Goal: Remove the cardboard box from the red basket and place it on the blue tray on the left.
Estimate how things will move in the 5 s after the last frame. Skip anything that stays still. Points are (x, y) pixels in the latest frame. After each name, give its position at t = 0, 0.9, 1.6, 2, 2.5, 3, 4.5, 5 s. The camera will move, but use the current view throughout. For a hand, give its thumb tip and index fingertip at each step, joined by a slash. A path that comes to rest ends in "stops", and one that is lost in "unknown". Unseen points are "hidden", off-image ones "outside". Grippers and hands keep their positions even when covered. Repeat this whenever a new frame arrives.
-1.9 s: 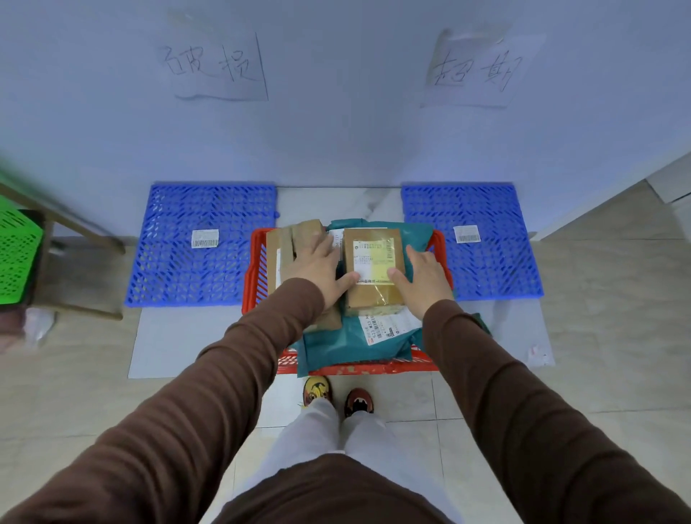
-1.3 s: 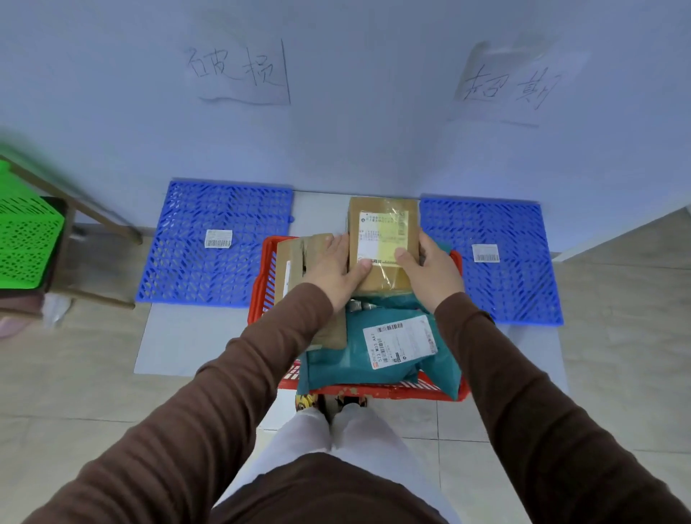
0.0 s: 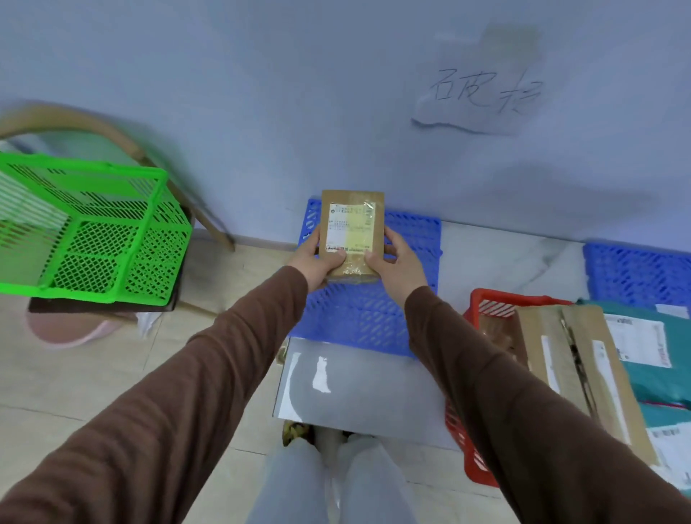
small cardboard box with yellow-white label: (352, 232) (322, 213) stops
long cardboard box with two white strips: (578, 373) (578, 373) (578, 373) (578, 373) (578, 373) (578, 387) (390, 249) (369, 235)
left hand: (343, 253)/(335, 229) (313, 230)/(311, 220) (320, 240)/(306, 216) (388, 274)/(369, 243) (512, 357)/(484, 313) (600, 402)/(537, 351) (378, 283)/(361, 262) (356, 260)/(348, 256)
right hand: (368, 255)/(378, 227) (334, 231)/(337, 218) (345, 244)/(363, 224) (428, 271)/(454, 239) (618, 356)/(641, 313) (677, 410)/(679, 368) (417, 286)/(412, 269) (386, 263)/(391, 248)

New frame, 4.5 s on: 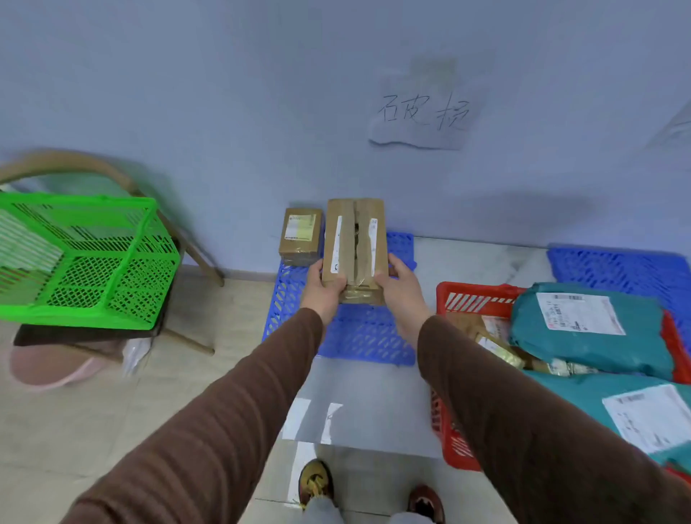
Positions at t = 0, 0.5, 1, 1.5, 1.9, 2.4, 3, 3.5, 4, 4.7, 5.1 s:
long cardboard box with two white strips: (355, 246) (344, 248) (340, 245) stops
small green mailer bag: (592, 330) (592, 330) (592, 330) (592, 330) (592, 330) (592, 330) (561, 322) (575, 322) (682, 274) (652, 276) (604, 276)
left hand: (343, 273)/(329, 258) (331, 268)/(325, 267) (327, 265)/(322, 265) (339, 274)/(316, 259) (419, 293)/(389, 262) (557, 340)/(504, 308) (564, 341)/(505, 320) (554, 320)/(530, 309) outside/(690, 276) (681, 301)/(642, 264) (624, 293)/(592, 267)
right hand: (379, 274)/(373, 258) (359, 268)/(363, 256) (354, 267)/(364, 252) (359, 270)/(376, 245) (447, 297)/(459, 264) (618, 328)/(622, 294) (639, 339)/(629, 315) (679, 318)/(653, 321) outside outside (646, 312)/(636, 300)

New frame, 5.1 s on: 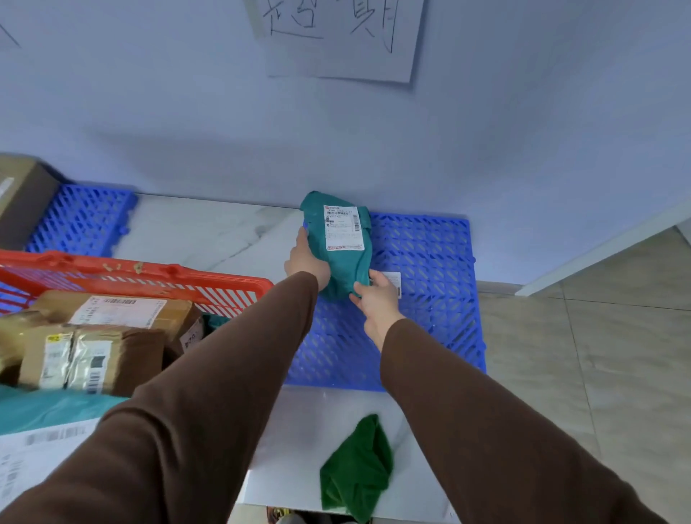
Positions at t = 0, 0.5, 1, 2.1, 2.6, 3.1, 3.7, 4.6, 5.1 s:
large green mailer bag: (38, 443) (38, 443) (38, 443) (80, 454) (88, 436) (206, 357) (447, 336) (407, 272) (402, 282)
left hand: (325, 265)/(302, 229) (340, 266)/(305, 242) (257, 258)/(211, 224) outside outside (117, 508)/(113, 366) (472, 414)/(439, 326) (398, 310)/(375, 260) (397, 314)/(364, 274)
right hand: (356, 289)/(358, 273) (357, 277)/(381, 268) (288, 238)/(323, 213) (60, 487)/(158, 389) (77, 483)/(85, 445) (172, 497)/(196, 395) (469, 399)/(481, 345) (431, 305)/(432, 268) (434, 302)/(450, 277)

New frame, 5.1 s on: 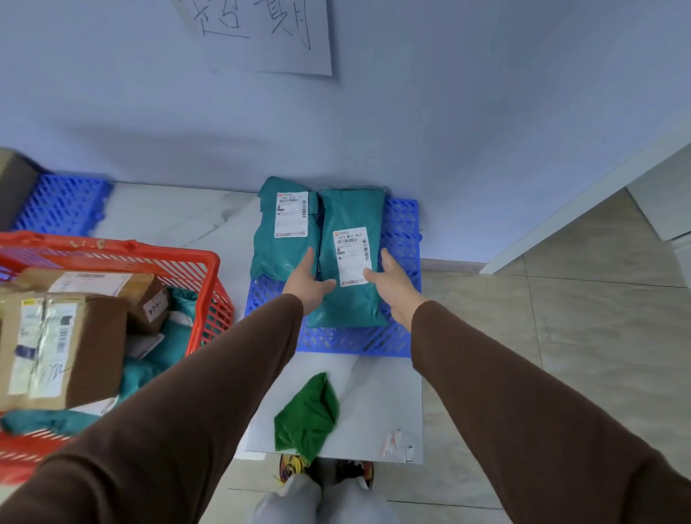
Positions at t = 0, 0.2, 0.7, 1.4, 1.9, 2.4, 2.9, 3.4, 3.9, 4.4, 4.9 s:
large green mailer bag: (351, 257) (358, 243) stops
taped cardboard box with handwritten number: (56, 349) (56, 349) (56, 349) (49, 347) (34, 313) outside outside outside (41, 184) (26, 182) (29, 181)
left hand: (334, 282)/(309, 249) (326, 272)/(297, 243) (155, 290)/(133, 259) outside outside outside outside outside (7, 206)/(27, 213) outside/(3, 211) outside
right hand: (367, 270)/(386, 250) (347, 258)/(365, 232) (166, 273)/(198, 231) (23, 367)/(87, 331) (19, 356)/(38, 325) outside outside outside (17, 198)/(29, 188) outside/(20, 185) outside

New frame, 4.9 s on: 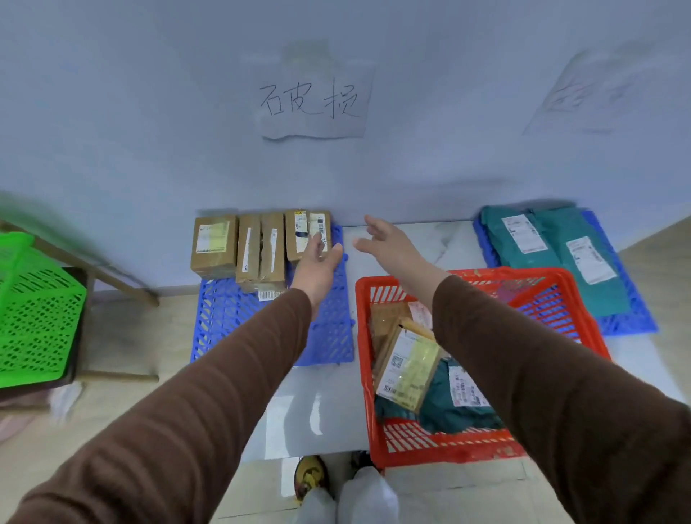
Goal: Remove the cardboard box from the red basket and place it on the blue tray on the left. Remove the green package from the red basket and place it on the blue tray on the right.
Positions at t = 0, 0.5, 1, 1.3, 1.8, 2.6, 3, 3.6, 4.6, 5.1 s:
small flat box with yellow tape and QR label: (407, 366) (407, 366) (416, 367) (432, 353) (331, 316) (196, 327) (209, 308) stops
crumpled green mailer bag: (459, 398) (459, 398) (459, 398) (459, 398) (459, 398) (459, 398) (459, 398) (459, 398) (459, 398) (459, 380)
left hand: (339, 244)/(317, 233) (411, 324)/(392, 302) (415, 362)/(402, 351) (427, 363)/(421, 342) (321, 344)/(307, 315) (178, 358)/(173, 337) (194, 330)/(194, 315) (186, 333)/(170, 315) (402, 374)/(375, 336) (458, 415)/(415, 384)
right hand: (353, 242)/(366, 219) (453, 316)/(458, 303) (434, 381)/(429, 368) (457, 354)/(449, 336) (358, 316)/(359, 294) (201, 347)/(208, 329) (216, 330)/(224, 306) (213, 324)/(231, 303) (450, 348)/(457, 315) (526, 389)/(536, 364)

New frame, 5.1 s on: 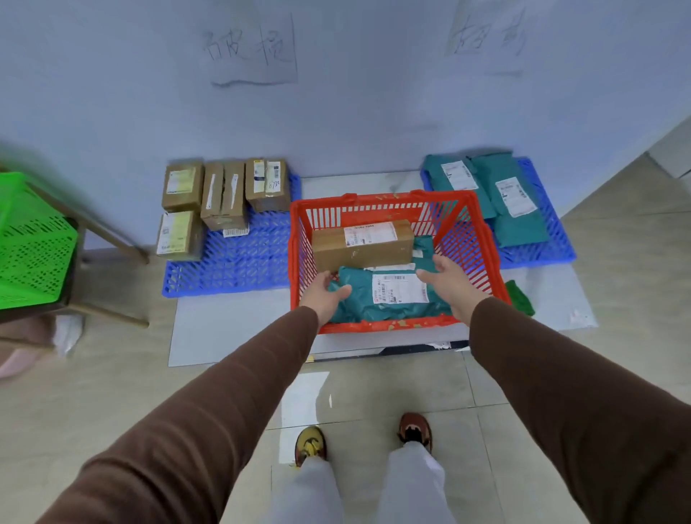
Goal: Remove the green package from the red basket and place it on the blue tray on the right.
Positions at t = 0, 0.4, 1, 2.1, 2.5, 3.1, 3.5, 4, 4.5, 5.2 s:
crumpled green mailer bag: (391, 294) (395, 293) (399, 284) (597, 225) (639, 198) (607, 185) (586, 178) (556, 176) (546, 175) (602, 154)
left hand: (354, 285)/(334, 276) (364, 292)/(340, 282) (375, 287)/(358, 288) (584, 218)/(558, 192) (626, 181)/(568, 158) (618, 192)/(585, 186) (596, 184)/(552, 173) (543, 191)/(534, 169) (537, 192)/(520, 175) (584, 163)/(554, 150)
right hand: (410, 267)/(430, 257) (430, 293)/(438, 282) (434, 274)/(433, 277) (617, 214)/(602, 189) (648, 193)/(639, 186) (614, 175)/(608, 176) (594, 180)/(590, 175) (564, 189)/(562, 176) (553, 192)/(545, 175) (601, 155)/(592, 136)

